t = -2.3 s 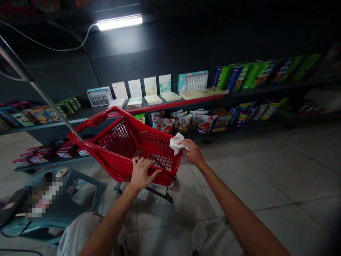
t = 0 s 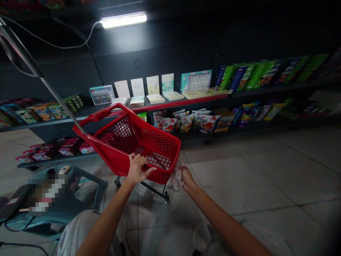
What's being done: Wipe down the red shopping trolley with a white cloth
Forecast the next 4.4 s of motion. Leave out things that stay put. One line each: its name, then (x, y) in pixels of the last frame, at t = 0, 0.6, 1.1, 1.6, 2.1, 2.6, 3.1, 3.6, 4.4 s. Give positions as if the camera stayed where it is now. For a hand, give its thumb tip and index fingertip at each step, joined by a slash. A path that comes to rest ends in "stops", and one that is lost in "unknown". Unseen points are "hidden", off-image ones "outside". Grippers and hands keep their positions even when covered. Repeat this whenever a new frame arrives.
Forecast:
red shopping trolley: (136, 146) (143, 151) (154, 159) (155, 160) (154, 158) stops
white cloth: (176, 178) (184, 154) (179, 155) (177, 153) (154, 139) (141, 120) (141, 130) (144, 149) (158, 145)
left hand: (155, 167)/(147, 167) (149, 172)/(144, 177) (141, 171)/(133, 183) (140, 157)/(142, 167) (132, 157)/(131, 144) stops
right hand: (178, 164)/(177, 164) (189, 149)/(185, 145) (181, 150)/(178, 145) (181, 149)/(178, 145) (158, 133)/(152, 130) (141, 130)/(136, 124) (141, 136)/(137, 134) (138, 147)/(139, 143) (159, 148)/(157, 144)

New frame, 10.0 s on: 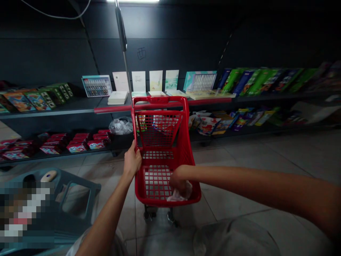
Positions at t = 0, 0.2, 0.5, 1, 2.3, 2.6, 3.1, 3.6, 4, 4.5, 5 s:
red shopping trolley: (163, 153) (164, 152) (162, 153) (163, 156) (183, 146) (188, 143) (184, 142) (186, 140) (183, 140) (183, 140) (178, 140)
white cloth: (180, 192) (177, 173) (174, 148) (172, 149) (213, 150) (183, 161) (205, 150) (163, 172) (181, 165) (167, 169) (202, 153)
left hand: (138, 150)/(137, 139) (139, 150)/(137, 140) (140, 145)/(137, 138) (194, 197)/(184, 192) (166, 181)/(166, 179) (161, 173)/(163, 166) (156, 168)/(155, 172) (156, 167)/(154, 172) (147, 165)/(149, 163) (145, 163)/(147, 164) (139, 160)/(140, 157)

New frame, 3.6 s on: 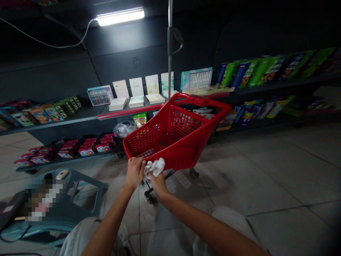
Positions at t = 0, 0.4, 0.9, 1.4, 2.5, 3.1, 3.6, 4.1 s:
red shopping trolley: (172, 137) (171, 137) (170, 137) (167, 138) (164, 138) (161, 136) (161, 137) (158, 138)
white cloth: (155, 167) (172, 160) (162, 165) (191, 148) hidden (175, 168) (184, 150) (214, 137)
left hand: (144, 161)/(145, 167) (138, 160)/(141, 160) (136, 159)/(139, 160) (131, 157)/(134, 155) (142, 159)/(141, 146) (140, 155)/(136, 143) (146, 155)/(140, 146) (139, 152)/(136, 149)
right hand: (149, 171)/(151, 164) (173, 160)/(176, 158) (158, 166)/(161, 164) (193, 147)/(195, 145) unknown

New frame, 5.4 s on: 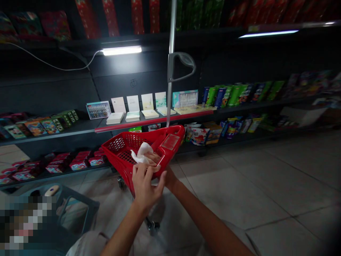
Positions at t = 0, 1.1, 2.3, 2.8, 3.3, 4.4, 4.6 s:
red shopping trolley: (140, 155) (132, 157) (135, 166) (128, 169) (133, 162) (141, 157) (141, 157)
white cloth: hidden (150, 157) (171, 104) (166, 133) (140, 161) (166, 150) (179, 146)
left hand: (164, 173)/(160, 169) (129, 178)/(138, 178) (83, 169)/(94, 178) (76, 178)/(95, 175) (140, 179)/(138, 177) (113, 160)/(111, 157) (111, 157)/(110, 153)

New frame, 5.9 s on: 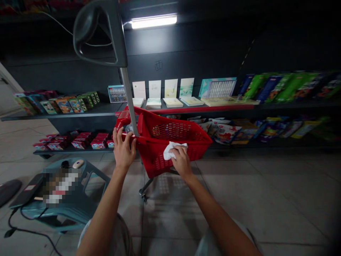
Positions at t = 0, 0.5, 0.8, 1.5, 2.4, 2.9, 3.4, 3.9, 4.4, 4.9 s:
red shopping trolley: (164, 142) (162, 140) (163, 139) (163, 140) (166, 141) (166, 140) (166, 141) (165, 141) (160, 143) (156, 145)
white cloth: (173, 149) (160, 154) (152, 156) (185, 149) hidden hidden hidden (208, 144) (198, 148) (187, 159)
left hand: (135, 140)/(134, 134) (137, 140)/(137, 135) (137, 140)/(138, 135) (137, 140)/(137, 134) (139, 141)/(137, 135) (144, 144)/(139, 135) (142, 145)/(140, 136) (139, 142)/(135, 135) (132, 144)/(121, 131) (171, 162)/(173, 152)

